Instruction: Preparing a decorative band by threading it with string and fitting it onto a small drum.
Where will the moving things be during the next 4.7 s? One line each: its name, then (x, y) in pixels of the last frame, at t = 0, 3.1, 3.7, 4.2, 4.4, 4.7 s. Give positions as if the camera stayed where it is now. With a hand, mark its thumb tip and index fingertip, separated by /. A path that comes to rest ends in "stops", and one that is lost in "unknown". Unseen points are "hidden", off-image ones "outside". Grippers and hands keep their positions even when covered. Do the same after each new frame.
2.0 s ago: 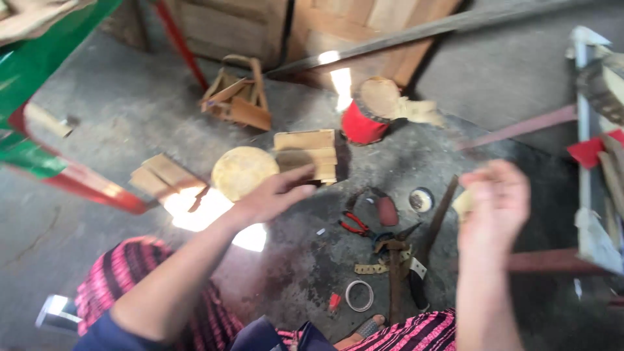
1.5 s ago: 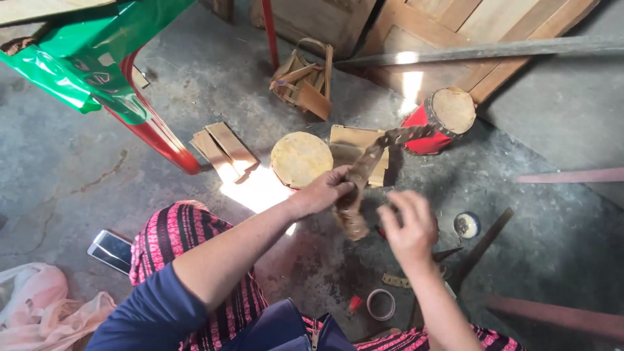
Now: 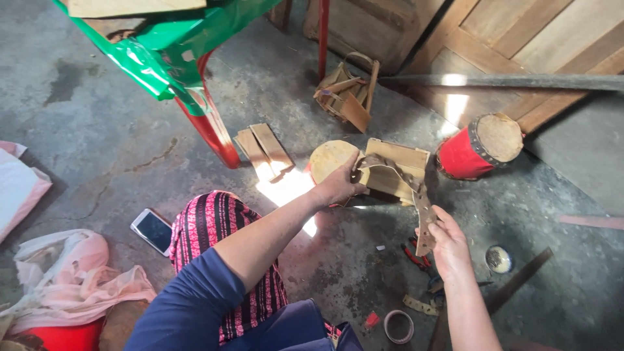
tan perforated hide strip: (408, 180) (454, 231) (440, 222) (447, 221) (445, 223) (434, 226)
left hand: (363, 191)/(352, 150) outside outside unknown
right hand: (431, 226)/(436, 208) (510, 256)/(513, 236) (487, 249)/(491, 228) (485, 255)/(489, 239) (483, 255)/(483, 241) (470, 260)/(466, 241)

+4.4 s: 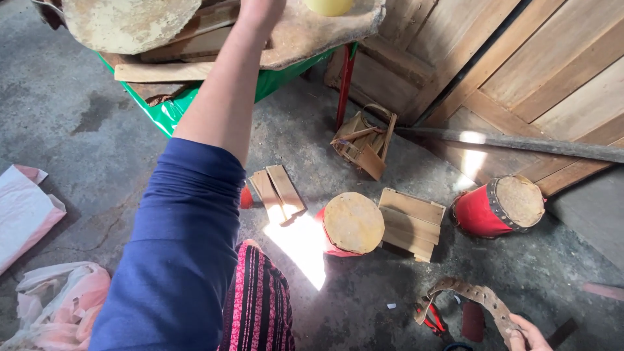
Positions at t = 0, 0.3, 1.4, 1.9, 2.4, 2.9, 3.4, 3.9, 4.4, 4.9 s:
tan perforated hide strip: (473, 292) (461, 294) (530, 305) stops
dark gray perforated hide band: hidden hidden (449, 324) (464, 342) (470, 337) (465, 333) (460, 333) (477, 334) (487, 331) (461, 306)
piece of clear tape: hidden hidden hidden hidden hidden hidden hidden (511, 345) (541, 348) outside
right hand: (514, 332)/(515, 316) (501, 337)/(496, 315) (553, 343)/(513, 315) (543, 350)/(539, 339) (551, 343)/(548, 334) (514, 344)/(515, 321) outside outside outside outside

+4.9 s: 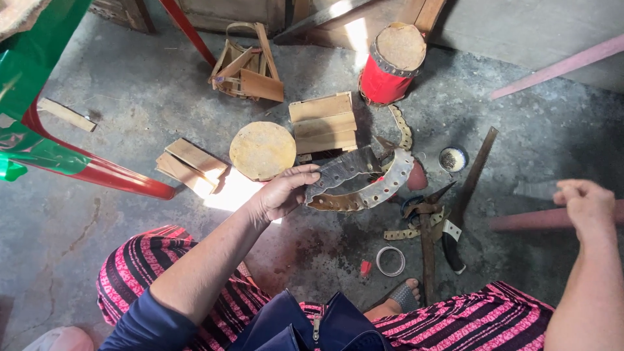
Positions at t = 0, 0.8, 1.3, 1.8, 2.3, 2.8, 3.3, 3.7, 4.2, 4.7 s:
dark gray perforated hide band: (359, 180) (361, 184) (356, 189) (365, 196) (371, 201) (369, 202) (371, 201) (373, 207) (370, 207) (361, 200)
piece of clear tape: (536, 190) (582, 230) (597, 232) (613, 233) outside outside outside outside outside outside
left hand: (314, 179)/(320, 171) (310, 181)/(316, 169) (309, 186)/(317, 176) (317, 194)/(325, 183) (322, 198)/(329, 187) (322, 200)/(330, 189) (326, 205)/(335, 197) (327, 212)/(336, 207) (324, 209)/(333, 203) (314, 194)/(320, 187)
right hand: (566, 191)/(559, 185) (584, 239)/(584, 234) (619, 241)/(617, 218) (622, 238)/outside outside outside outside outside outside (529, 200)/(524, 193)

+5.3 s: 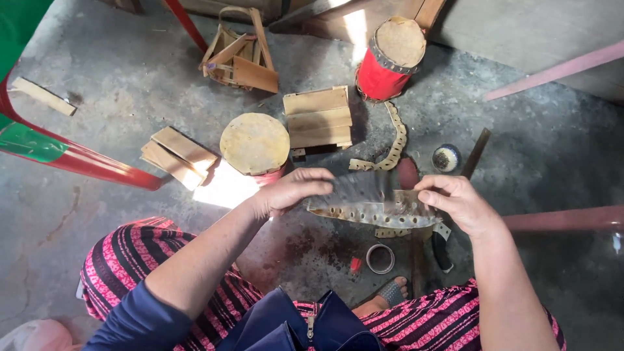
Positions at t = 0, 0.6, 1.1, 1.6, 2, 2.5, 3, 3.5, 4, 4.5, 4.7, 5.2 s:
dark gray perforated hide band: (371, 205) (377, 216) (374, 215) (374, 217) (370, 219) (373, 209) (369, 209) (371, 216) (368, 223) (359, 181) (360, 175) (344, 163)
left hand: (331, 187)/(335, 183) (352, 224)/(358, 215) (355, 223)/(363, 213) (357, 221)/(359, 216) (362, 219)/(367, 215) (344, 190)/(351, 189) (332, 193)/(335, 195) (332, 205)/(334, 208) (334, 221)/(343, 219) (349, 228)/(354, 222) (347, 219)/(350, 214) (337, 195)/(333, 194)
right hand: (418, 197)/(415, 194) (409, 208)/(407, 207) (401, 217)/(394, 215) (396, 215)/(390, 215) (391, 211)/(386, 212) (414, 179)/(390, 195) (402, 213)/(393, 205) (404, 219)/(396, 211) (400, 226)/(390, 214) (394, 212)/(388, 197) (395, 198)/(391, 181) (353, 208)/(353, 192)

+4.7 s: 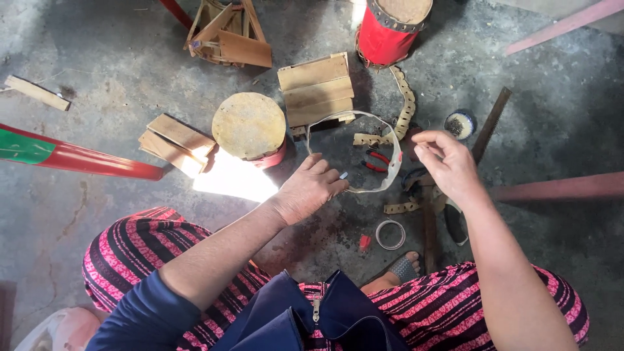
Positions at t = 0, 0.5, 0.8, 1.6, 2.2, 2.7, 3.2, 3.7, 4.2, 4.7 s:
dark gray perforated hide band: (355, 153) (337, 141) (290, 121) (249, 121) (267, 149) (265, 169) (257, 169) stops
left hand: (344, 201)/(346, 195) (331, 177)/(326, 176) (291, 161)/(301, 144) (197, 149)/(199, 145) (199, 161)/(202, 156) (221, 175)/(219, 176) (231, 177)/(224, 174) (236, 170)/(228, 171) (234, 169)/(229, 170) (240, 174)/(244, 162)
right hand: (393, 174)/(389, 157) (350, 188)/(349, 171) (321, 156)/(318, 151) (298, 141)/(294, 137) (301, 140)/(296, 138) (291, 164)/(286, 163) (279, 167)/(278, 162) (273, 164)/(273, 161) (273, 164)/(273, 164) (272, 165)/(277, 165)

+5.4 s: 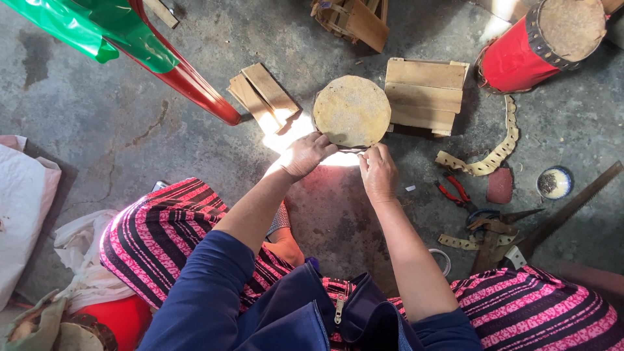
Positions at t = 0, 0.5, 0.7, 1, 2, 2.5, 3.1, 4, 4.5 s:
left hand: (331, 146)/(329, 150) (335, 142)/(328, 146) (333, 140)/(326, 144) (333, 143)/(328, 144) (322, 141)/(323, 135) (331, 143)/(325, 142) (331, 139)/(325, 141) (333, 139)/(328, 142) (332, 141)/(332, 143)
right hand: (360, 158)/(367, 159) (365, 160)/(368, 156) (371, 158)/(374, 154) (376, 157)/(380, 151) (353, 151)/(353, 138) (348, 146)/(350, 148) (348, 147)/(347, 148) (348, 148)/(344, 143) (345, 148)/(341, 141)

